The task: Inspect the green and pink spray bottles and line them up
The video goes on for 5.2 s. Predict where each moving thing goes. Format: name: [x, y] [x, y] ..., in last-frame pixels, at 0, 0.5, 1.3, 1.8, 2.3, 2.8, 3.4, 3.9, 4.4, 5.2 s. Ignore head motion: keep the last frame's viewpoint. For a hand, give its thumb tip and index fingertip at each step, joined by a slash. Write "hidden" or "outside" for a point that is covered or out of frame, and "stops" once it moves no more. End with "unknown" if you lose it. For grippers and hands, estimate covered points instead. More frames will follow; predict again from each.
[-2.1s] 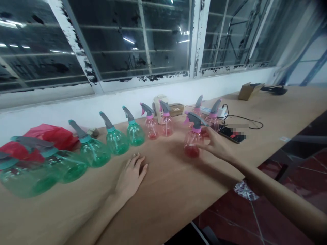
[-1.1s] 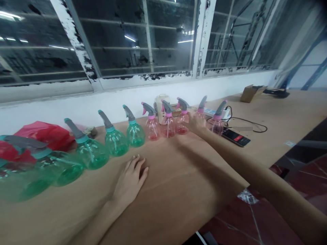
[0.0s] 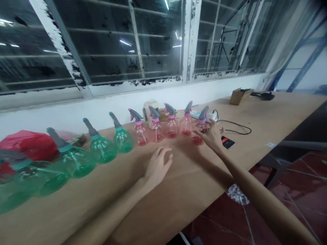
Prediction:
pink spray bottle: [186, 122] [188, 120] [187, 128] [170, 148] [156, 162] [150, 173] [136, 186] [139, 208] [146, 205] [130, 214]
pink spray bottle: [200, 129] [213, 133] [211, 128] [203, 126] [203, 129] stops
left hand: [169, 156]/[171, 151] [200, 120]/[197, 114] [194, 130]/[195, 124] [177, 152]/[178, 142] [165, 167]/[167, 153] [152, 201]/[154, 181] [118, 177]/[118, 172] [122, 179]/[120, 171] [127, 182]/[126, 172] [138, 178]/[141, 167]
right hand: [197, 129]/[208, 121] [208, 135]/[214, 130] [206, 131]/[211, 123] [198, 128]/[203, 121] [192, 147]/[197, 137] [142, 156]/[146, 145] [132, 161]/[130, 163] [137, 162]/[138, 174] [141, 154]/[129, 169] [127, 167]/[128, 166]

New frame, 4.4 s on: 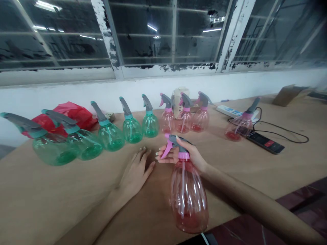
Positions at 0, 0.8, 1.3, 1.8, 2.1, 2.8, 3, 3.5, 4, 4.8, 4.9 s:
pink spray bottle: [187, 189] [168, 192] [144, 188] [145, 185] [145, 193] [143, 199] [136, 200] [139, 195] [140, 200] [139, 200] [142, 199]
left hand: [153, 162]/[151, 153] [172, 161]/[172, 151] [153, 163]/[162, 155] [151, 158]/[154, 151] [150, 149]/[155, 148] [146, 147]/[150, 153] [146, 146]/[156, 156] [145, 147]/[155, 154] [147, 148]/[159, 157] stops
right hand: [176, 137]/[163, 150] [161, 147]/[159, 147] [162, 151]/[153, 151] [160, 158]/[158, 156] [159, 160]/[159, 157] [167, 154]/[168, 141] [167, 153]/[169, 141] [169, 152]/[168, 141] unknown

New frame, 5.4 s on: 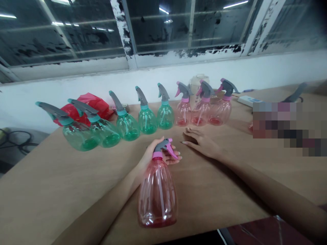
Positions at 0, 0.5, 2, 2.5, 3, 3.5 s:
pink spray bottle: [157, 188] [160, 185] [177, 156] [236, 142] [246, 116] [245, 113]
left hand: [164, 139]/[173, 146] [163, 138]/[174, 145] [185, 119]/[186, 122] [242, 151]/[224, 122] [193, 157]/[188, 145] [193, 160]/[190, 146]
right hand: [185, 144]/[184, 133] [185, 144]/[184, 133] [197, 171]/[188, 149] [225, 158]/[231, 138] [241, 126]/[255, 116] [239, 120]/[258, 113]

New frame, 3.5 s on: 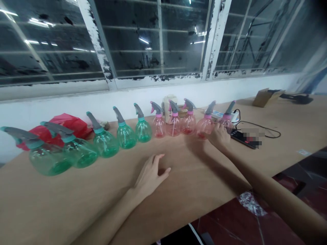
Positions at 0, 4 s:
right hand: [202, 131]/[214, 124] [231, 105]/[236, 112]

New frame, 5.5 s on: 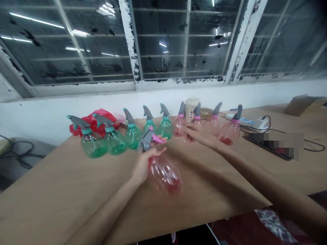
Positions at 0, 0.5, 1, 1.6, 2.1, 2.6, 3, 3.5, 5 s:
pink spray bottle: [162, 169] [164, 190] [162, 188] [160, 193] [156, 190] [158, 192] [155, 192] [155, 190] [155, 189]
left hand: [161, 151]/[161, 139] [162, 154]/[166, 153] [156, 147]/[166, 151] [156, 147]/[162, 154] [152, 144]/[167, 152] [157, 148]/[166, 155] [156, 147]/[168, 155] [155, 147]/[167, 154] [155, 148]/[160, 153]
right hand: [178, 129]/[182, 138] [180, 150]/[179, 147] [181, 151]/[179, 147] [182, 152]/[179, 147] [182, 152]/[179, 147] stops

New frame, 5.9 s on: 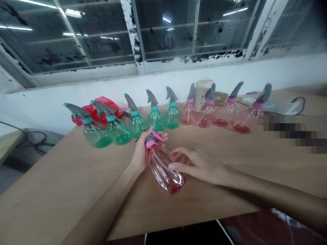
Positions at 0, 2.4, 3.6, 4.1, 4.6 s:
pink spray bottle: [163, 165] hidden [280, 125] stops
green spray bottle: [95, 131] hidden [195, 161] [214, 160] [218, 164]

